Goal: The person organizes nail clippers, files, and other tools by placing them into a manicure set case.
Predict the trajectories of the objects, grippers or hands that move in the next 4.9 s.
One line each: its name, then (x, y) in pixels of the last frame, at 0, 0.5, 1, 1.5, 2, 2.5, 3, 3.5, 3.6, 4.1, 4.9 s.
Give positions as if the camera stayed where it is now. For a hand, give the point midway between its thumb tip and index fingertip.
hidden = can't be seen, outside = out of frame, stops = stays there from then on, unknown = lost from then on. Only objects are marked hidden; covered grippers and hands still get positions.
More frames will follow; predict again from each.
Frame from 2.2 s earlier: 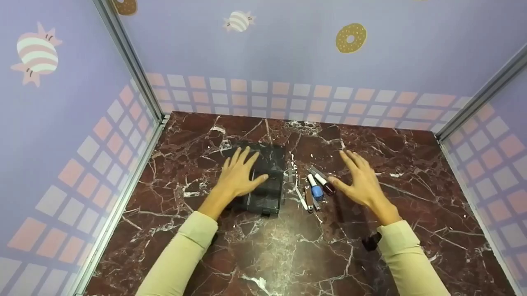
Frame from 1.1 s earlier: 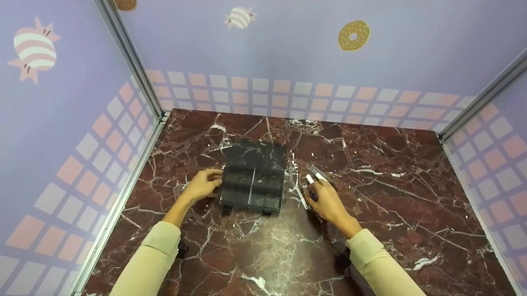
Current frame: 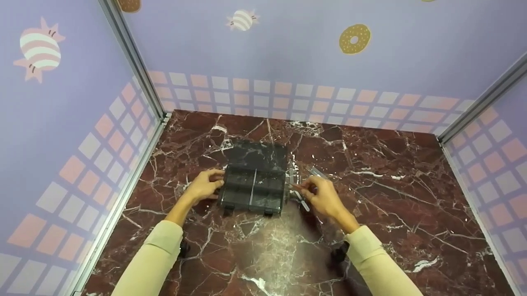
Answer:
large gold and silver nail clipper: (301, 189) (267, 194) (263, 199) (267, 198) stops
small silver nail clipper: (319, 204) (319, 204) (319, 204) (317, 203) (316, 202) (314, 201) (295, 192) (282, 198) (279, 199) (267, 205) (267, 205)
right hand: (298, 186) (268, 190) (264, 192) (297, 189) (312, 200) (312, 200) (294, 189) (264, 191) (264, 191) (294, 185) (307, 190)

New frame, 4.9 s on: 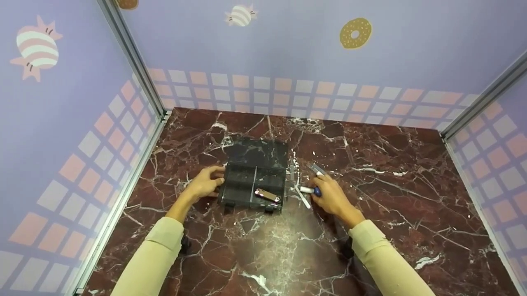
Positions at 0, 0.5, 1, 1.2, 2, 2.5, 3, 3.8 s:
blue nail polish bottle: (311, 191) (299, 182) (272, 173) (268, 172) (268, 180) stops
dark red nail polish bottle: (327, 182) (327, 182) (327, 182) (327, 182) (327, 182) (324, 180) (321, 179) (267, 174)
right hand: (308, 187) (293, 179) (267, 171) (264, 170) (278, 170) (320, 177) (317, 179) (265, 173)

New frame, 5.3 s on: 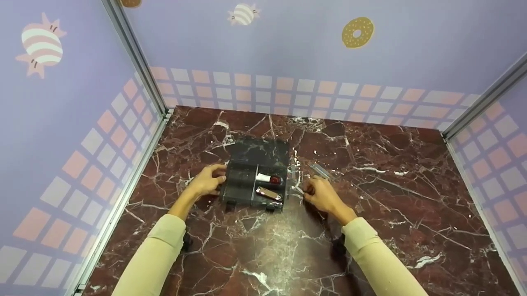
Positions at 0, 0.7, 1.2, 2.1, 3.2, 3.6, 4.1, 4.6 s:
white-handled nail file: (300, 190) (297, 177) (269, 168) (242, 177) (247, 177) stops
right hand: (302, 190) (301, 175) (275, 167) (245, 166) (296, 170) (293, 170) (302, 172) (301, 170)

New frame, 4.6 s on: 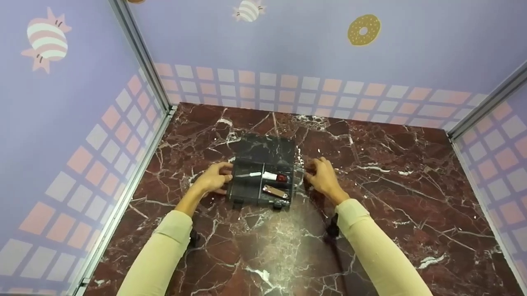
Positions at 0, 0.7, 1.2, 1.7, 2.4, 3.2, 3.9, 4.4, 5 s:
slim metal manicure tool: hidden (311, 176) (290, 168) (253, 173) (242, 180) (246, 188) stops
right hand: (304, 169) (310, 171) (297, 166) (261, 174) (248, 178) (303, 160) (330, 169) (330, 169) (325, 165)

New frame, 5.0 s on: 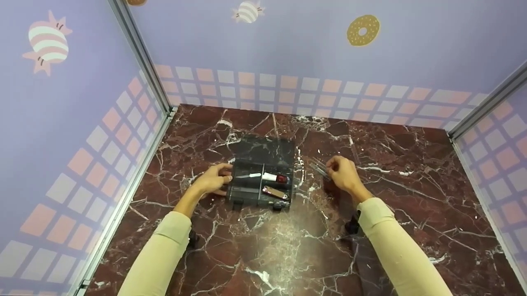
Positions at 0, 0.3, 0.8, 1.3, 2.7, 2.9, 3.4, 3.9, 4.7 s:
flat metal nail file: (322, 164) (300, 163) (261, 170) (243, 182) (245, 195) stops
thin silver manicure tool: (323, 172) (323, 172) (323, 172) (323, 172) (319, 170) (318, 170) (314, 168) (281, 167) (241, 185)
right hand: (325, 165) (303, 162) (269, 172) (249, 182) (319, 169) (321, 170) (316, 167) (286, 168) (246, 184)

